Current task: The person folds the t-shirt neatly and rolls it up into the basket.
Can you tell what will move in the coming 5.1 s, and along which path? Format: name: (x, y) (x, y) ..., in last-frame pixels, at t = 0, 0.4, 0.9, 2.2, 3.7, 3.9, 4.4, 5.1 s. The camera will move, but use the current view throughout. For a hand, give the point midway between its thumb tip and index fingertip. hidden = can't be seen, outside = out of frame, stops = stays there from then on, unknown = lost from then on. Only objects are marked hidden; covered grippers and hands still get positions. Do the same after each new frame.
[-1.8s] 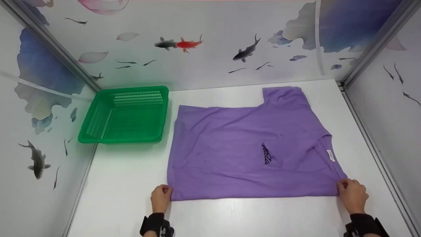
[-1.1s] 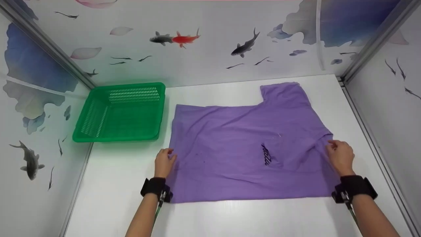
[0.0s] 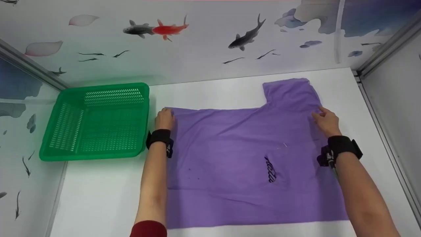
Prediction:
purple t-shirt: (253, 163) (255, 161) (255, 161) (253, 174) (257, 174) stops
left hand: (177, 114) (178, 112) (173, 111) (170, 154) (289, 137) (292, 144) (282, 178) (242, 175)
right hand: (318, 111) (318, 106) (321, 107) (335, 150) (333, 130) (339, 149) (338, 195) (328, 193)

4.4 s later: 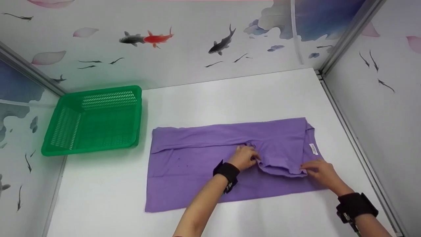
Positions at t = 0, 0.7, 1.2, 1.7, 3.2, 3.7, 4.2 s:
purple t-shirt: (238, 162) (239, 162) (239, 161) (229, 147) (232, 153) stops
left hand: (260, 161) (226, 160) (188, 156) (186, 164) (208, 189) (209, 168) (213, 172)
right hand: (307, 170) (298, 169) (261, 171) (260, 143) (250, 136) (250, 153) (247, 149)

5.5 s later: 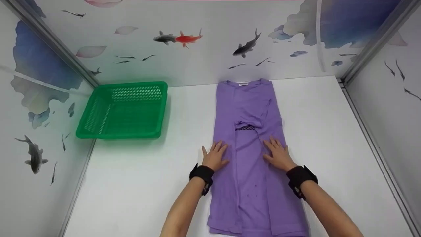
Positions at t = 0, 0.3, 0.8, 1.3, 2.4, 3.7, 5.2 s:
purple t-shirt: (251, 153) (252, 154) (252, 154) (253, 156) (253, 145) (251, 139) (249, 146)
left hand: (231, 154) (229, 174) (223, 219) (221, 224) (221, 183) (219, 165) (217, 183)
right hand: (267, 149) (276, 167) (288, 212) (295, 227) (293, 185) (293, 166) (297, 184)

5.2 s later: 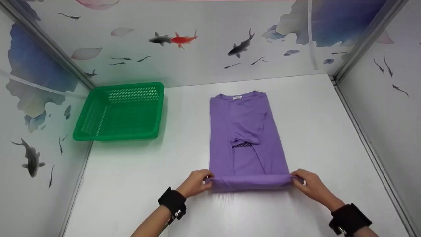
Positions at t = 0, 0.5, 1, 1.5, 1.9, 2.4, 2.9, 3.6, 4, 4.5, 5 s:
left hand: (216, 181) (215, 156) (215, 157) (219, 169) (220, 180) (220, 179) (217, 184) (214, 155) (214, 147) (215, 145) (220, 168)
right hand: (294, 179) (284, 152) (282, 152) (284, 164) (284, 178) (283, 176) (287, 184) (284, 151) (277, 142) (277, 140) (280, 165)

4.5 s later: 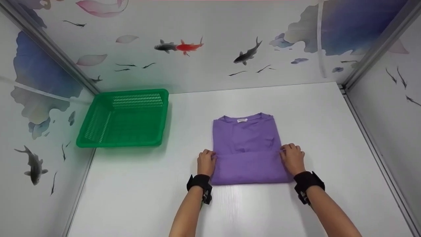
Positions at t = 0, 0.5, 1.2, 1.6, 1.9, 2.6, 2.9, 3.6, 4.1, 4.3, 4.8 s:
purple t-shirt: (248, 150) (248, 151) (248, 151) (250, 160) (249, 161) (249, 156) (249, 155) (248, 156) (248, 156) (248, 156) (250, 167)
left hand: (219, 155) (224, 178) (220, 179) (219, 185) (217, 174) (217, 151) (217, 151) (222, 170) (221, 170) stops
right hand: (283, 151) (287, 177) (288, 177) (292, 185) (293, 175) (283, 149) (282, 149) (284, 171) (283, 171) (283, 170) (290, 173)

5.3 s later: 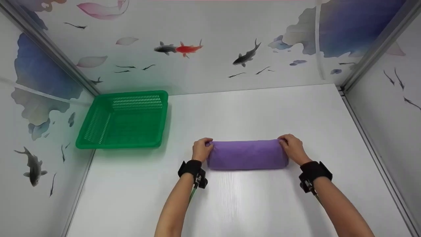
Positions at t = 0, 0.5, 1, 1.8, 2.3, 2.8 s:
purple t-shirt: (247, 155) (247, 152) (246, 151) (245, 152) (218, 131) (150, 117)
left hand: (216, 143) (217, 139) (219, 153) (217, 151) (185, 130) (125, 118)
right hand: (282, 141) (279, 137) (279, 154) (275, 151) (251, 132) (187, 116)

